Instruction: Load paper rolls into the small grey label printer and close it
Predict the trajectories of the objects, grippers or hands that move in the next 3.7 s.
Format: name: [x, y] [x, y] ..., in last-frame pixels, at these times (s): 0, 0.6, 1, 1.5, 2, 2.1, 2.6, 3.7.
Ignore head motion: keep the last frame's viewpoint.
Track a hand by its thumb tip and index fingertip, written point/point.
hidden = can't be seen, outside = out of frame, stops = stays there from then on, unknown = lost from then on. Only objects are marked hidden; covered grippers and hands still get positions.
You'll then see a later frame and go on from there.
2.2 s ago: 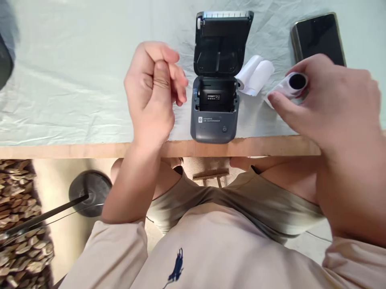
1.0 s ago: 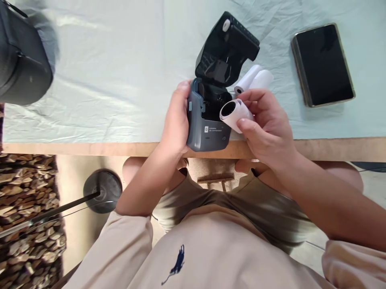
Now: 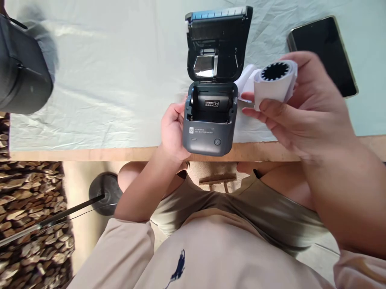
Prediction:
small grey label printer: [210, 112] [213, 118] [212, 115] [213, 116] [214, 118] [213, 117] [211, 115] [225, 105]
white paper roll with wide black core: [275, 84] [221, 98] [214, 85] [215, 89] [216, 108] [215, 109] [207, 111] [224, 106]
left hand: [187, 100]/[186, 112] [180, 89]/[200, 96] [173, 92]/[193, 95] [180, 91]/[198, 97] [185, 93]/[204, 86] [184, 94]/[203, 90] [180, 94]/[196, 102] [215, 121]/[199, 83]
right hand: [251, 112]/[273, 77] [216, 112]/[223, 98] [212, 97]/[241, 101] [211, 95]/[240, 106] [236, 104]/[231, 102] [233, 105]/[229, 109] [209, 128]/[215, 135] unknown

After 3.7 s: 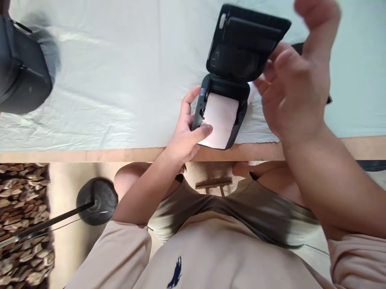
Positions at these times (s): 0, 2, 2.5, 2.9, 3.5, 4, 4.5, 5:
small grey label printer: [222, 108] [219, 109] [221, 110] [210, 108] [208, 106] [207, 106] [213, 107] [217, 112]
white paper roll with wide black core: [221, 109] [219, 108] [231, 110] [313, 74] [278, 81] stops
white paper roll with narrow core: [244, 89] [244, 89] [244, 89] [244, 89] [244, 89] [242, 87] [238, 74] [226, 91]
left hand: [214, 122]/[199, 89] [189, 104]/[202, 108] [210, 114]/[214, 106] [189, 106]/[202, 108] [184, 107]/[198, 106] [182, 104]/[196, 109] [197, 108]/[203, 108] [205, 113]/[207, 104]

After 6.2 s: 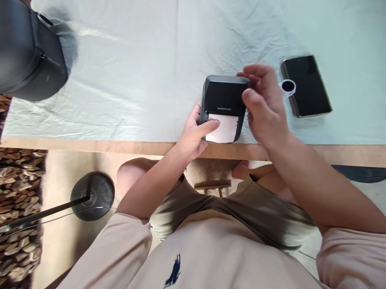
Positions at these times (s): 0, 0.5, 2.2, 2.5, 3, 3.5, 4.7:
small grey label printer: [224, 108] [221, 110] [223, 110] [225, 112] [221, 109] [215, 107] [216, 107]
white paper roll with wide black core: [286, 89] [286, 89] [286, 89] [286, 89] [286, 89] [286, 89] [295, 61]
white paper roll with narrow core: [223, 127] [219, 135] [224, 104] [225, 107] [297, 68] [255, 93] [245, 101]
left hand: [224, 117]/[215, 104] [214, 106]/[211, 104] [210, 104]/[219, 106] [215, 104]/[219, 105] [206, 103]/[213, 109] [198, 100]/[210, 103] [199, 104]/[211, 105]
right hand: [243, 94]/[243, 73] [222, 119]/[232, 79] [254, 50]/[260, 54] [232, 108]/[232, 104] [283, 72]/[281, 58] [241, 107]/[245, 90] [277, 77]/[296, 43]

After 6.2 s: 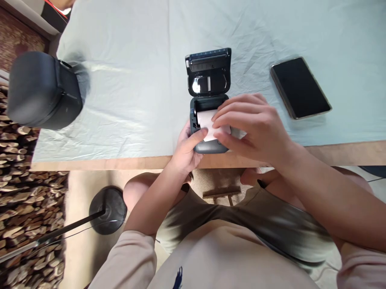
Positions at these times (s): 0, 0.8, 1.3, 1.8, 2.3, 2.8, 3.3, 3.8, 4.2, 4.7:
small grey label printer: [210, 121] [213, 130] [216, 129] [216, 134] [218, 134] [218, 127] [217, 124] [223, 128] [218, 121] [219, 122]
white paper roll with wide black core: [209, 120] [212, 151] [215, 148] [213, 151] [211, 153] [218, 138] [217, 118] [225, 125] [276, 83] [295, 103]
left hand: [213, 126]/[206, 122] [206, 129]/[210, 115] [198, 117]/[209, 116] unknown
right hand: [214, 128]/[215, 133] [214, 131]/[204, 108] [216, 129]/[205, 110] [216, 144]/[200, 112] [218, 143]/[202, 112] [249, 99]/[242, 101] [243, 113]/[229, 119] [233, 126]/[221, 113] [268, 80]/[257, 78] [279, 113]/[295, 91]

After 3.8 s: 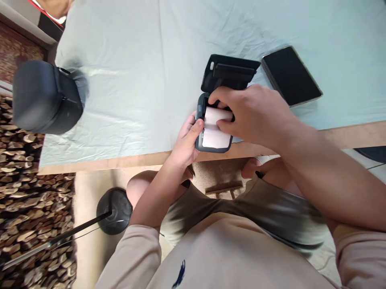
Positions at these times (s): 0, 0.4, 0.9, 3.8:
small grey label printer: [215, 120] [211, 115] [212, 114] [200, 118]
white paper roll with wide black core: [218, 117] [263, 71] [286, 89] hidden
white paper roll with narrow core: [239, 97] [239, 97] [239, 97] [215, 136]
left hand: [203, 113]/[208, 112] [193, 106]/[204, 111] [192, 105]/[206, 112] [199, 124]/[202, 111]
right hand: [225, 118]/[214, 106] [254, 70]/[244, 69] [268, 102]/[283, 79] [199, 117]/[187, 96]

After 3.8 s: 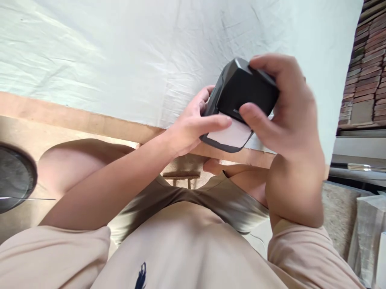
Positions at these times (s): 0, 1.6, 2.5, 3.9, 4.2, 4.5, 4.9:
white paper roll with wide black core: hidden [275, 124] [275, 124] [312, 87] [292, 92] [275, 106] [256, 109]
white paper roll with narrow core: [232, 133] [247, 106] hidden [275, 101] stops
left hand: [239, 113]/[229, 96] [233, 72]/[230, 86] [234, 85]/[230, 102] [224, 85]/[226, 100] [223, 87]/[224, 98] [230, 94]/[227, 100] [235, 103]/[233, 101]

